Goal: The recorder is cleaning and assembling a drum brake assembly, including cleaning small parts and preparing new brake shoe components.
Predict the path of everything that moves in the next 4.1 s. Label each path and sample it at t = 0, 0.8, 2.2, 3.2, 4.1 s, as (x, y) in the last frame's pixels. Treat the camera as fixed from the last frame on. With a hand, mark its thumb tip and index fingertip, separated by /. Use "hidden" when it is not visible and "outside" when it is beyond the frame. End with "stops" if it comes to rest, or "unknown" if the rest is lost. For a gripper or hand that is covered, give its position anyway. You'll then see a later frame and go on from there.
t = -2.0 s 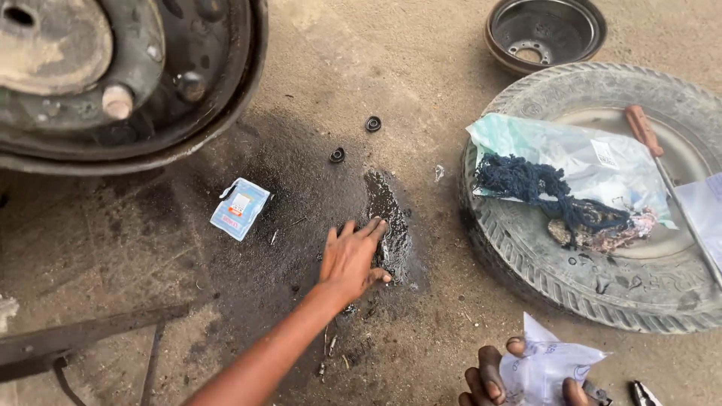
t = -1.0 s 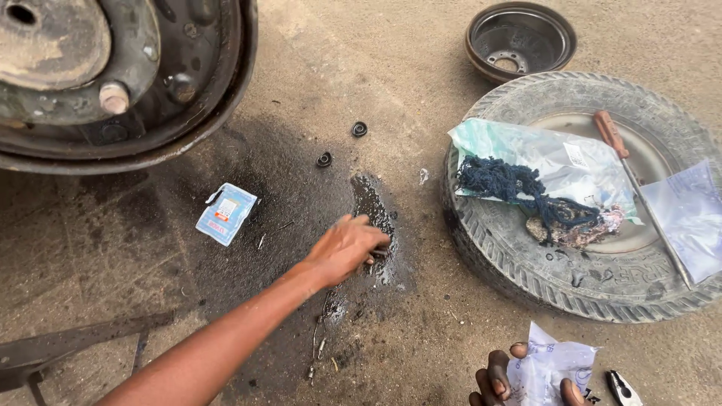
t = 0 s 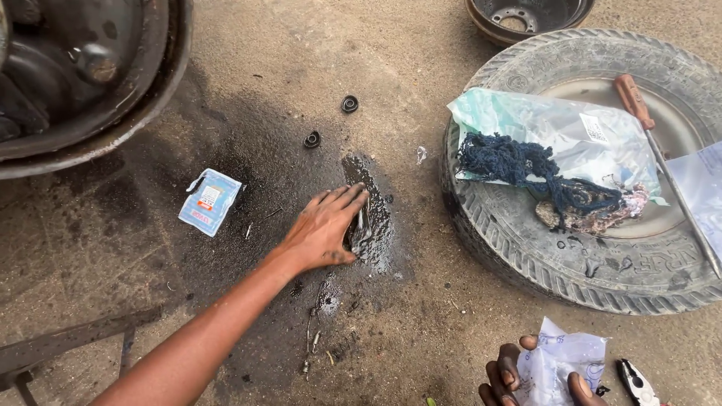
clear plastic water pouch with blue print: (560, 365) (550, 331) hidden (385, 233) (287, 169)
metal brake adjuster lever: (361, 226) (365, 223) (361, 227) (336, 193) (273, 191)
left hand: (354, 264)/(366, 185) (372, 254)/(353, 185) (375, 278)/(354, 204) (342, 199)/(345, 181) (288, 187)/(287, 193)
right hand: (582, 369)/(528, 339) (567, 341)/(514, 309) unknown

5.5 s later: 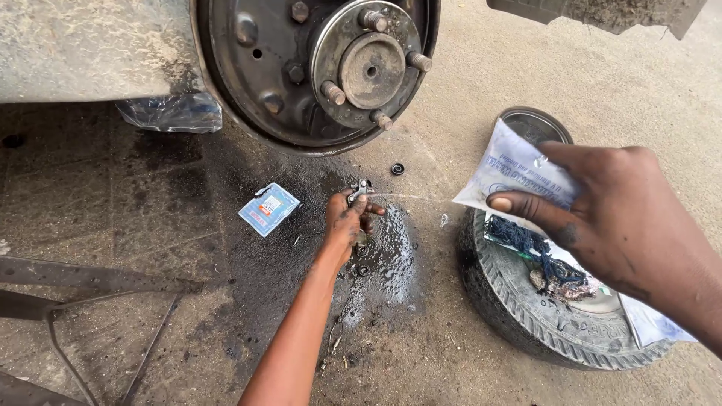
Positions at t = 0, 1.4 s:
clear plastic water pouch with blue print: (517, 175) (536, 159)
right hand: (501, 210)/(547, 166) (521, 202)/(569, 156)

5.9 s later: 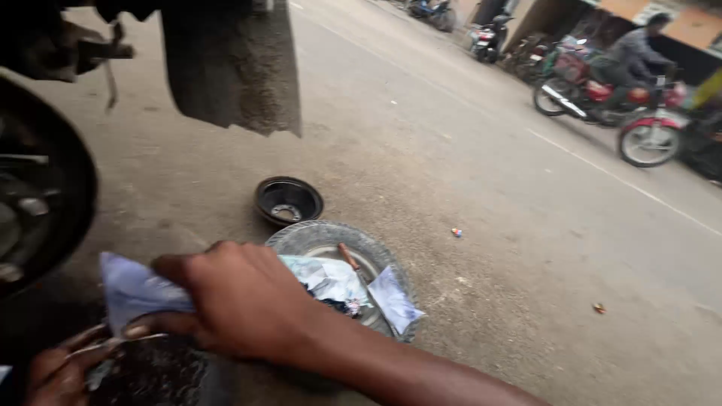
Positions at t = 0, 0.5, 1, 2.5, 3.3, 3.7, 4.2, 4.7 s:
clear plastic water pouch with blue print: (138, 291) (202, 291) (206, 289) (204, 271) (216, 258) (261, 246) stops
metal brake adjuster lever: hidden (115, 329) (102, 344) (102, 333) (117, 329) (110, 332) (108, 338) (113, 331)
left hand: (115, 323)/(118, 303) (127, 327)/(132, 325) (94, 337)/(110, 321) (111, 333)/(123, 311) (137, 329)/(130, 319) (111, 325)/(109, 322) (107, 338)/(103, 310) (102, 324)/(110, 314)
right hand: (129, 329)/(140, 270) (193, 332)/(234, 260) (190, 333)/(243, 257) (190, 315)/(236, 272) (203, 278)/(243, 273) (252, 230)/(250, 233) (260, 238)/(253, 229) (254, 240)/(249, 233)

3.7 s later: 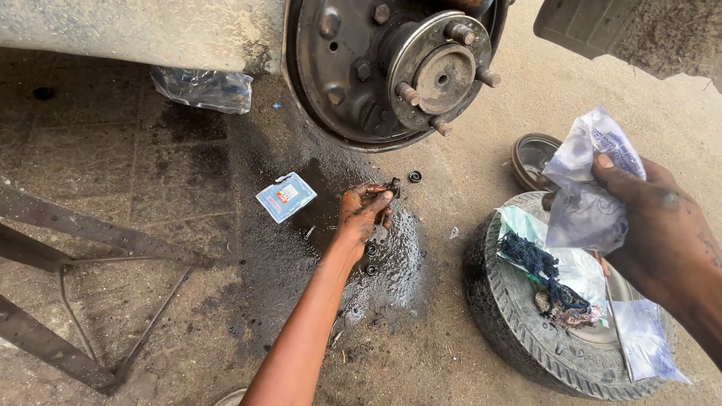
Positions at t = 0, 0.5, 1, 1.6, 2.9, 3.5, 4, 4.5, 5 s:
metal brake adjuster lever: (386, 200) (385, 203) (392, 199) (389, 204) (392, 198) (403, 193) (400, 197) (398, 190) (389, 189)
left hand: (391, 195)/(387, 192) (386, 202)/(389, 182) (390, 191)/(394, 186) (388, 201)/(392, 197) (388, 194)/(388, 195) (402, 197)/(405, 185) (399, 208)/(402, 184) (397, 187)/(388, 199) (390, 198)/(391, 181)
right hand: (599, 161)/(578, 166) (595, 174)/(574, 164) (588, 174)/(571, 167) (578, 174)/(560, 165) (581, 169)/(569, 169) (582, 165)/(567, 163) (577, 168)/(564, 170) (579, 166)/(565, 166) (574, 165)/(557, 163)

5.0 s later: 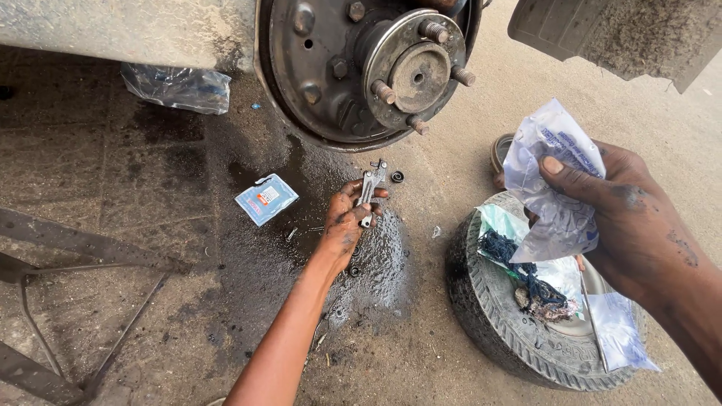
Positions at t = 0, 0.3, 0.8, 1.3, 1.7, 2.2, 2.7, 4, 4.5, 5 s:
clear plastic water pouch with blue print: (551, 183) (551, 182) (552, 186) (519, 172) (505, 185) (517, 171) (518, 174) (534, 169) (535, 168) (546, 158)
metal brake adjuster lever: (370, 192) (371, 189) (376, 194) (378, 200) (373, 193) (384, 204) (377, 202) (373, 211) (377, 203) (382, 203)
left hand: (371, 201)/(372, 184) (372, 190)/(367, 196) (375, 204)/(376, 195) (378, 212)/(378, 190) (380, 215)/(378, 185) (385, 197)/(388, 207) (374, 206)/(378, 196) (374, 207)/(363, 187) (375, 208)/(369, 189) (382, 208)/(379, 194)
right hand: (545, 166)/(530, 165) (547, 164)/(533, 165) (546, 168)/(532, 170) (505, 185)/(530, 170) (495, 202)/(523, 177) (506, 194)/(536, 178) (508, 190)/(536, 177) (523, 192)/(565, 161) (525, 186)/(557, 163) (536, 177)/(558, 164)

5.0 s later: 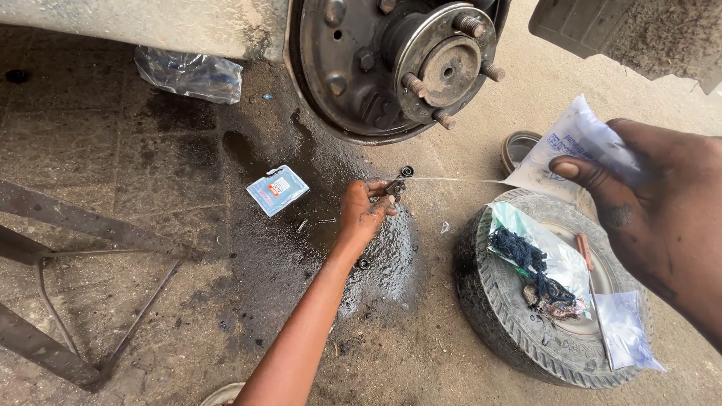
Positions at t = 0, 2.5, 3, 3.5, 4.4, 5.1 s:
clear plastic water pouch with blue print: (570, 149) hidden hidden hidden (449, 369) (444, 377)
metal brake adjuster lever: (391, 194) (519, 283) stops
small metal brake fastener: hidden hidden hidden hidden (356, 277) (385, 269)
left hand: (391, 199)/(388, 185) (520, 282)/(506, 284) (413, 275)/(420, 271) (344, 300)/(351, 310) (362, 277)/(366, 276) (386, 269)/(393, 263)

